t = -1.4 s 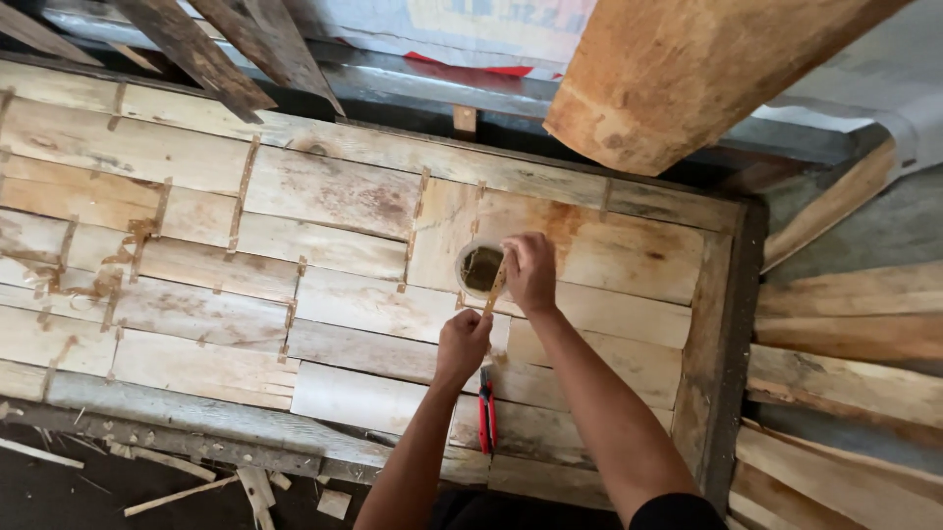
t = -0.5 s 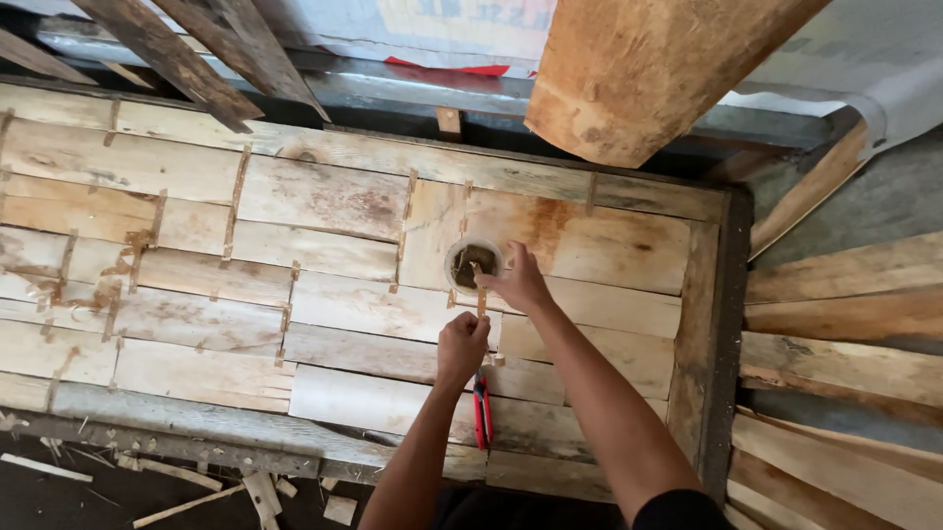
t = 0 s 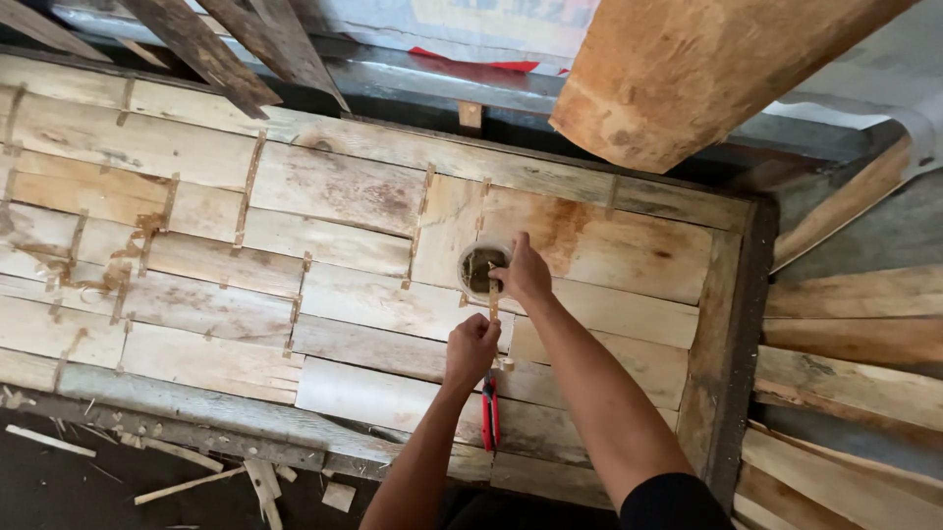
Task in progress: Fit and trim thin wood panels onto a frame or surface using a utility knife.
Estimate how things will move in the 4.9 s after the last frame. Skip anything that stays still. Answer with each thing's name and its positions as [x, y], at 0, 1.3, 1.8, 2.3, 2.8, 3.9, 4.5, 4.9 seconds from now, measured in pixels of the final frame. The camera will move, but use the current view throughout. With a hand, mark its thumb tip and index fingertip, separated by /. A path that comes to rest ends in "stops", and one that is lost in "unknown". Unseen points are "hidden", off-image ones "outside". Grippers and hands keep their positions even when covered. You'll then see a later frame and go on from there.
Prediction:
brown paper tape strip: [494, 300] [490, 307] [484, 302] [484, 304] [481, 303] [532, 327] [609, 347] [686, 331]
left hand: [497, 319]/[491, 338] [496, 339]/[493, 355] [486, 332]/[488, 350] [490, 337]/[489, 351] [489, 342]/[489, 357] [530, 371]/[523, 387] [600, 395]/[586, 408] [672, 369]/[665, 371]
right hand: [491, 275]/[516, 243] [487, 248]/[503, 248] [479, 252]/[496, 241] [477, 263]/[497, 254] [490, 236]/[500, 233] [537, 278]/[542, 276] [623, 295]/[624, 301] [702, 276]/[706, 280]

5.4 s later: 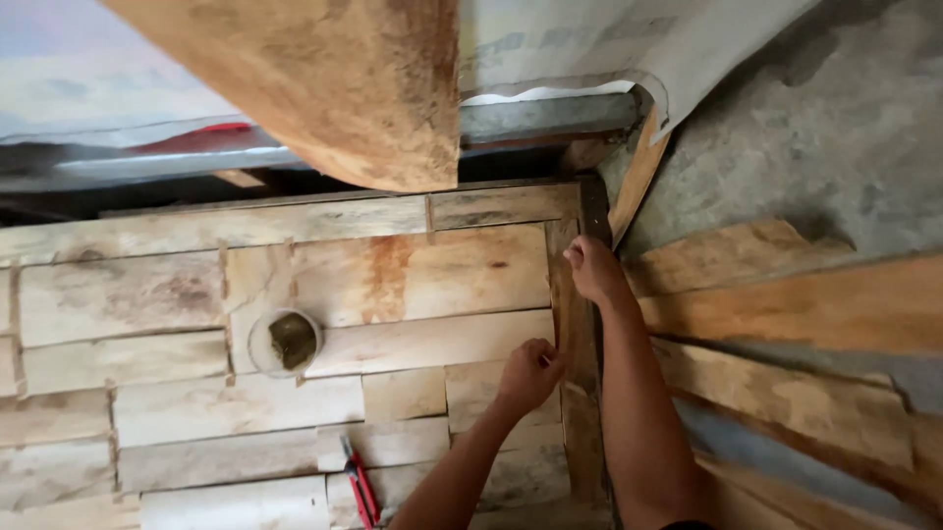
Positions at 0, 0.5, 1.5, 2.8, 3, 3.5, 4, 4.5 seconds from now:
brown paper tape strip: [566, 309] [572, 304] [547, 280] [546, 293] [549, 282] [551, 267] stops
left hand: [563, 358]/[552, 360] [562, 355]/[554, 355] [545, 313]/[535, 322] [532, 267]/[537, 221] [533, 268]/[537, 222] [536, 267]/[537, 220] [537, 267]/[548, 220] [536, 266]/[548, 221]
right hand: [571, 252]/[579, 258] [576, 250]/[579, 256] [552, 238]/[554, 242] [548, 241]/[549, 235] [549, 225]/[552, 223] [549, 206]/[552, 204] stops

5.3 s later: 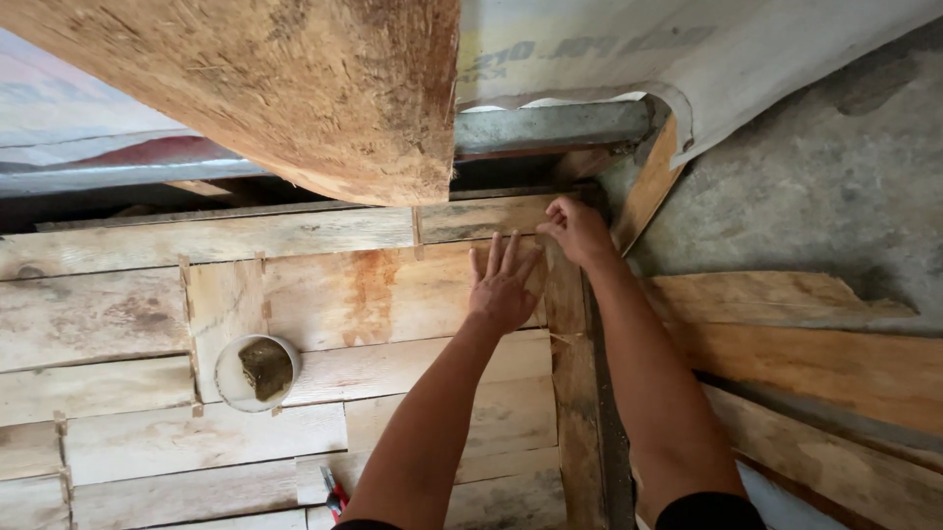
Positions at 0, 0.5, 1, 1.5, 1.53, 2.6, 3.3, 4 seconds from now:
right hand: [537, 228]/[552, 215] [535, 231]/[552, 218] [542, 225]/[552, 217] [535, 229]/[555, 219] [537, 229]/[555, 219] [547, 250]/[561, 238] [546, 278]/[559, 263] [552, 273]/[561, 267]

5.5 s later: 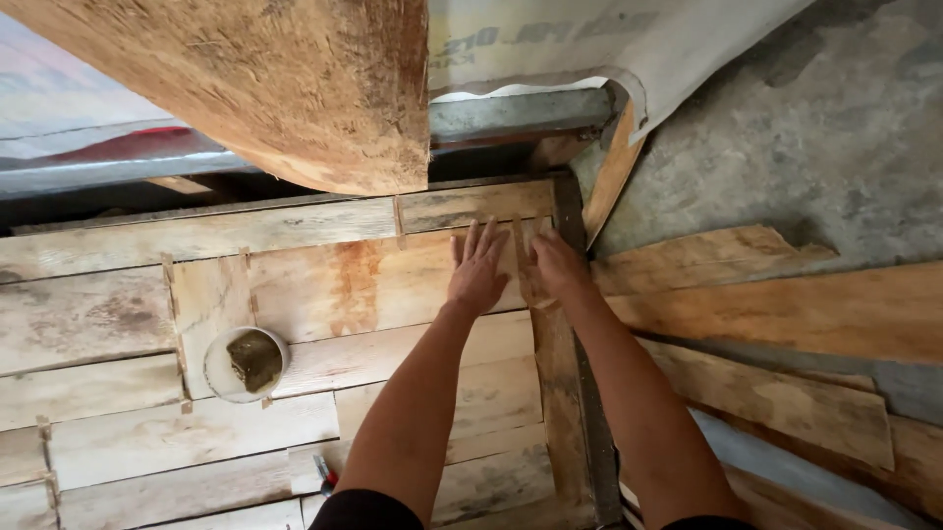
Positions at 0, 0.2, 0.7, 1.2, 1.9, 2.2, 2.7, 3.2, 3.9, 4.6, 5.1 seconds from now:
brown paper tape strip: [522, 265] [520, 267] [517, 268] [517, 288] [522, 298] [523, 306] [526, 308] [524, 310] [528, 317] stops
left hand: [508, 278]/[504, 231] [507, 280]/[505, 232] [503, 286]/[501, 243] [521, 315]/[516, 328] [519, 289]/[544, 318] [534, 323]/[548, 334] [531, 325]/[555, 336] [532, 329]/[550, 338] [534, 332]/[555, 342] [532, 335]/[548, 343] [543, 340]/[551, 351]
right hand: [530, 266]/[537, 254] [533, 244]/[534, 249] [528, 249]/[530, 263] [518, 284]/[527, 260] [517, 284]/[527, 260] [518, 281]/[529, 259] [517, 274]/[529, 260] [517, 284]/[529, 257] [522, 311]/[527, 274] [524, 308]/[534, 284] [519, 288]/[535, 277]

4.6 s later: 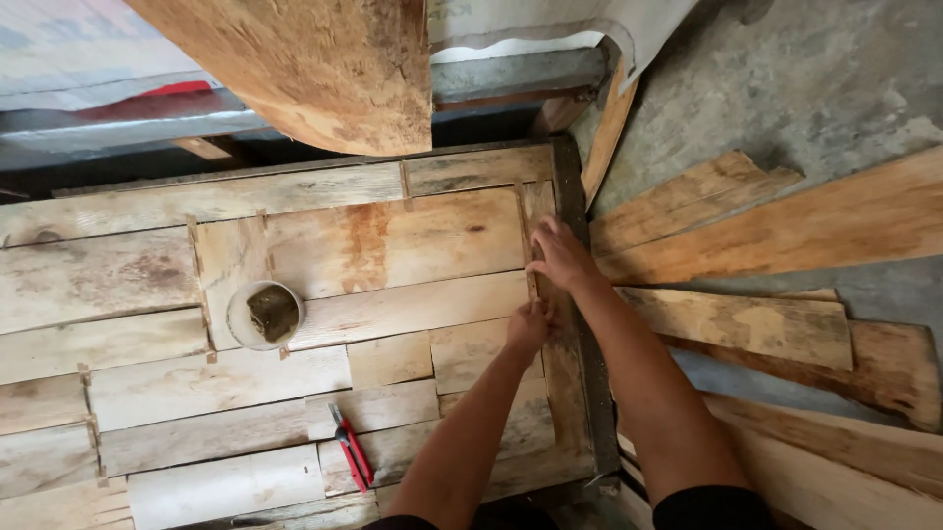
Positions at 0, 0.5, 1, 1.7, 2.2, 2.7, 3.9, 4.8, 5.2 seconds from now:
brown paper tape strip: [532, 283] [535, 283] [535, 279] [535, 294] [457, 304] [443, 362] [281, 365] [298, 361] [269, 378]
left hand: [538, 296]/[553, 304] [548, 299]/[556, 311] [562, 309]/[557, 312] [550, 322]/[546, 325] [464, 316]/[481, 319] [445, 374]/[457, 382] [269, 384]/[275, 379] [280, 381]/[274, 359] [216, 386]/[233, 383]
right hand: [529, 268]/[540, 244] [525, 249]/[540, 237] [520, 248]/[538, 221] [517, 248]/[532, 214] [535, 236]/[545, 217] [443, 364]/[444, 375] [292, 336]/[300, 334] [298, 360]/[286, 361] [342, 346]/[345, 340]

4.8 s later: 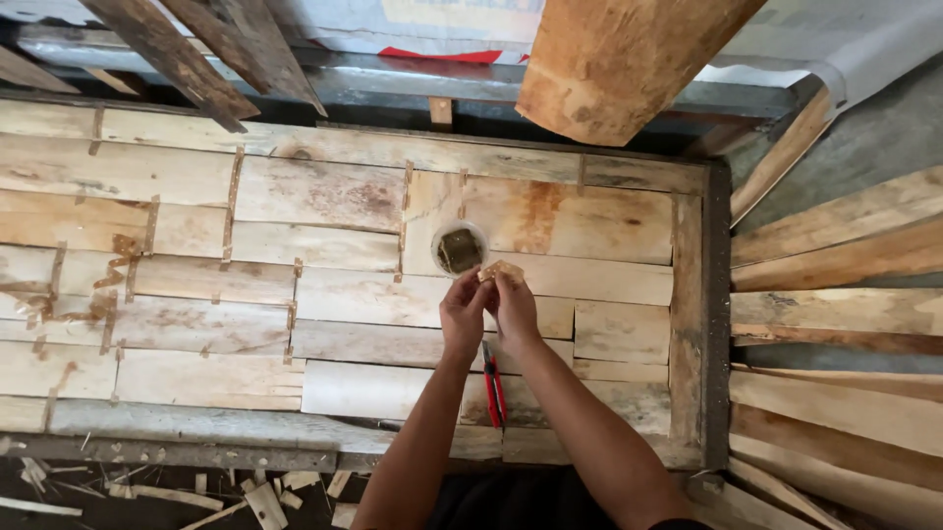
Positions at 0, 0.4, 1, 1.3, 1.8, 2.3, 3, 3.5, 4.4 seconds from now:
brown paper tape strip: [501, 272] [469, 283] [469, 268] [458, 252] [461, 241] [459, 233] [446, 258] [447, 281] [478, 317]
left hand: [486, 283]/[482, 266] [448, 271]/[457, 273] [463, 288]/[468, 298] [455, 263]/[457, 278] [461, 244]/[453, 254] [458, 246]/[446, 252] [441, 266]/[442, 284] [439, 309]/[443, 322] [474, 340]/[473, 353]
right hand: [501, 271]/[490, 271] [521, 277]/[518, 276] [473, 260]/[474, 263] [464, 234]/[474, 222] [460, 237]/[482, 225] [451, 240]/[482, 226] [446, 244]/[481, 226] [450, 238]/[474, 232] [477, 291]/[483, 278]

